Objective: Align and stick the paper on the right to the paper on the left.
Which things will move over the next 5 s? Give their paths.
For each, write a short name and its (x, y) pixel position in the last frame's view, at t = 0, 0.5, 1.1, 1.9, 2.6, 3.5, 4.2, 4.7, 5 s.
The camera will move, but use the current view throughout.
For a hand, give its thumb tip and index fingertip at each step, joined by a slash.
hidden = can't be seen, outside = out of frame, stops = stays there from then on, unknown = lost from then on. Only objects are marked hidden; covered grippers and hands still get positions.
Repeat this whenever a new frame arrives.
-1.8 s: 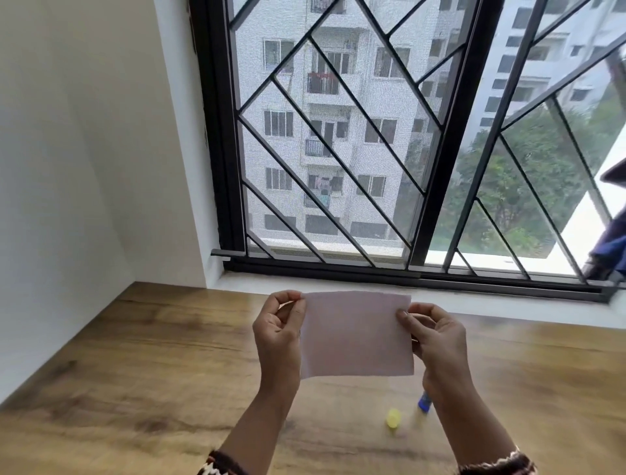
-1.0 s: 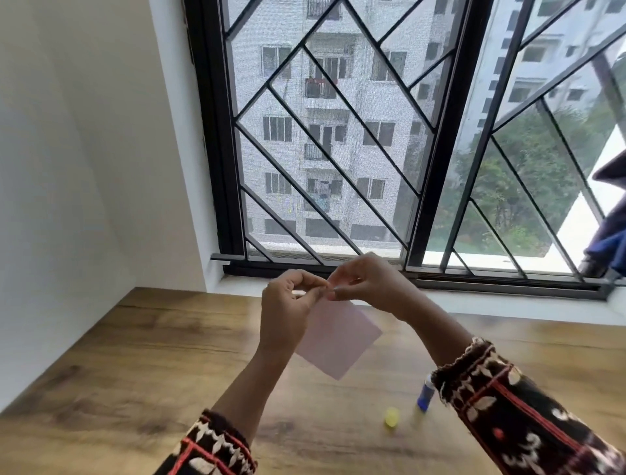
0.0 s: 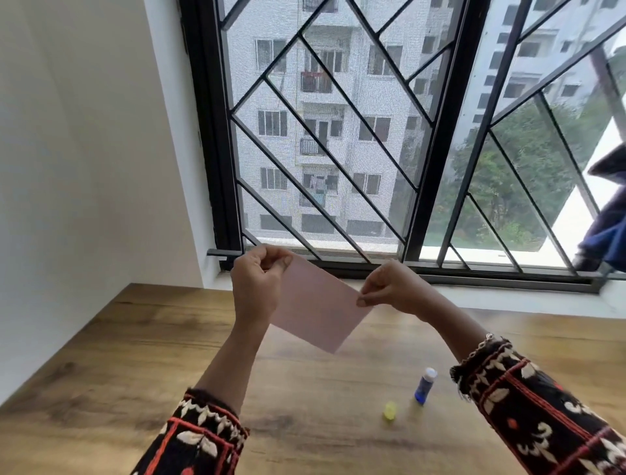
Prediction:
white paper sheet: (315, 303) (325, 304) (314, 322) (325, 313) (334, 317) (344, 315) (333, 310) (320, 322) (329, 336)
left hand: (287, 257)/(293, 255) (278, 273)/(278, 267) (349, 279)/(354, 278) (310, 258)/(313, 260) (359, 279)/(362, 275) (326, 257)/(329, 261) (288, 266)/(285, 263) (365, 294)/(366, 292) (359, 284)/(360, 286)
right hand: (357, 306)/(359, 303) (368, 286)/(369, 286) (353, 287)/(354, 288) (368, 301)/(369, 300) (362, 286)/(363, 289) (362, 307)/(364, 307) (382, 307)/(382, 308) (370, 304)/(371, 308) (362, 298)/(363, 300)

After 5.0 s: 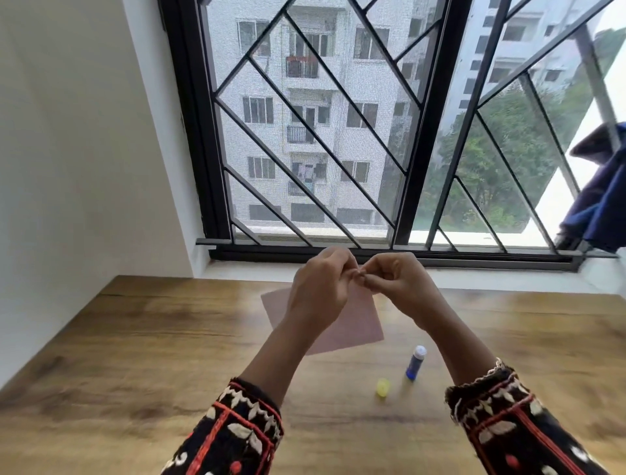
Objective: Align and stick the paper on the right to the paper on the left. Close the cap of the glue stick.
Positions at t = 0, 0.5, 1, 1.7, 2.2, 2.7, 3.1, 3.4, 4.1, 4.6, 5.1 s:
white paper sheet: (323, 318) (326, 316) (331, 316) (322, 323) (310, 358) (308, 385) stops
left hand: (351, 266)/(352, 268) (327, 255)/(328, 258) (309, 267)/(311, 270) (295, 291)/(298, 299) (282, 355)/(281, 347) (277, 381)/(280, 374) (278, 381)/(279, 370) (279, 379)/(282, 377) (384, 383)/(366, 357) (426, 365)/(414, 349) (420, 365)/(422, 358)
right hand: (354, 281)/(356, 282) (362, 302)/(366, 299) (374, 293)/(374, 289) (348, 323)/(348, 326) (335, 356)/(340, 353) (334, 377)/(335, 368) (335, 375)/(335, 374) (334, 370)/(335, 360) (405, 426)/(395, 396) (448, 408)/(441, 386) (433, 375)/(417, 380)

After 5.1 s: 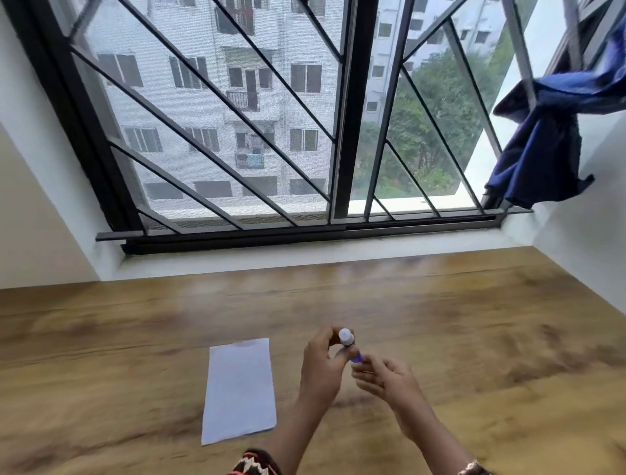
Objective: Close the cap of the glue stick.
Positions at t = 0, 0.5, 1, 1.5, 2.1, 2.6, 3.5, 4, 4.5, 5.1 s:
blue glue stick: (350, 346) (334, 357) (333, 364) (332, 364) (325, 363) (322, 362) (315, 363) (299, 359) (287, 363) (280, 364)
yellow glue stick cap: (322, 376) (322, 376) (322, 376) (322, 376) (322, 376) (322, 376) (322, 376) (322, 376) (320, 375) (325, 354)
left hand: (353, 350)/(355, 342) (344, 357)/(340, 350) (340, 363)/(337, 355) (339, 365)/(335, 357) (333, 364)/(328, 357) (332, 361)/(323, 356) (329, 365)/(316, 357) (318, 361)/(301, 357) (305, 367)/(295, 359) (300, 364)/(294, 356)
right hand: (369, 355)/(353, 363) (338, 353)/(330, 361) (333, 353)/(332, 370) (333, 341)/(331, 369) (330, 344)/(318, 361) (325, 364)/(319, 363) (322, 378)/(313, 364) (327, 371)/(321, 352) (323, 386)/(318, 366) (322, 367)/(317, 345)

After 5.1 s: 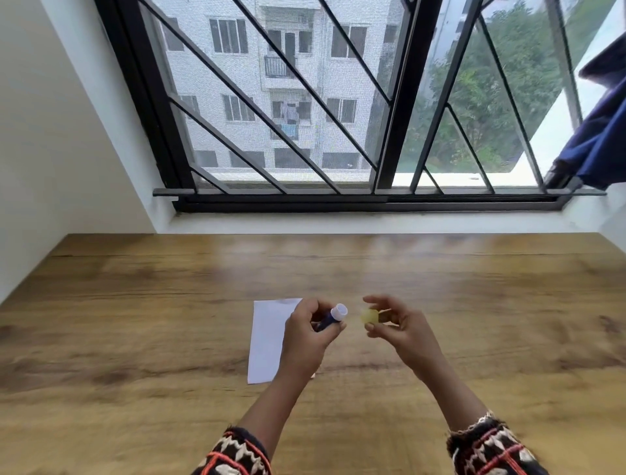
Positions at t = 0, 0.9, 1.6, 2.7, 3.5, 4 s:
blue glue stick: (330, 318) (338, 325) (339, 326) (341, 326) (339, 312) (339, 332)
yellow glue stick cap: (369, 316) (358, 318) (358, 321) (355, 317) (346, 298) (343, 315)
left hand: (344, 323)/(339, 315) (354, 332)/(354, 319) (358, 336)/(353, 324) (360, 332)/(349, 326) (340, 328)/(316, 283) (324, 340)/(294, 288)
right hand: (364, 328)/(361, 307) (357, 324)/(351, 313) (355, 325)/(359, 318) (348, 310)/(361, 317) (342, 309)/(344, 306) (340, 327)/(343, 321)

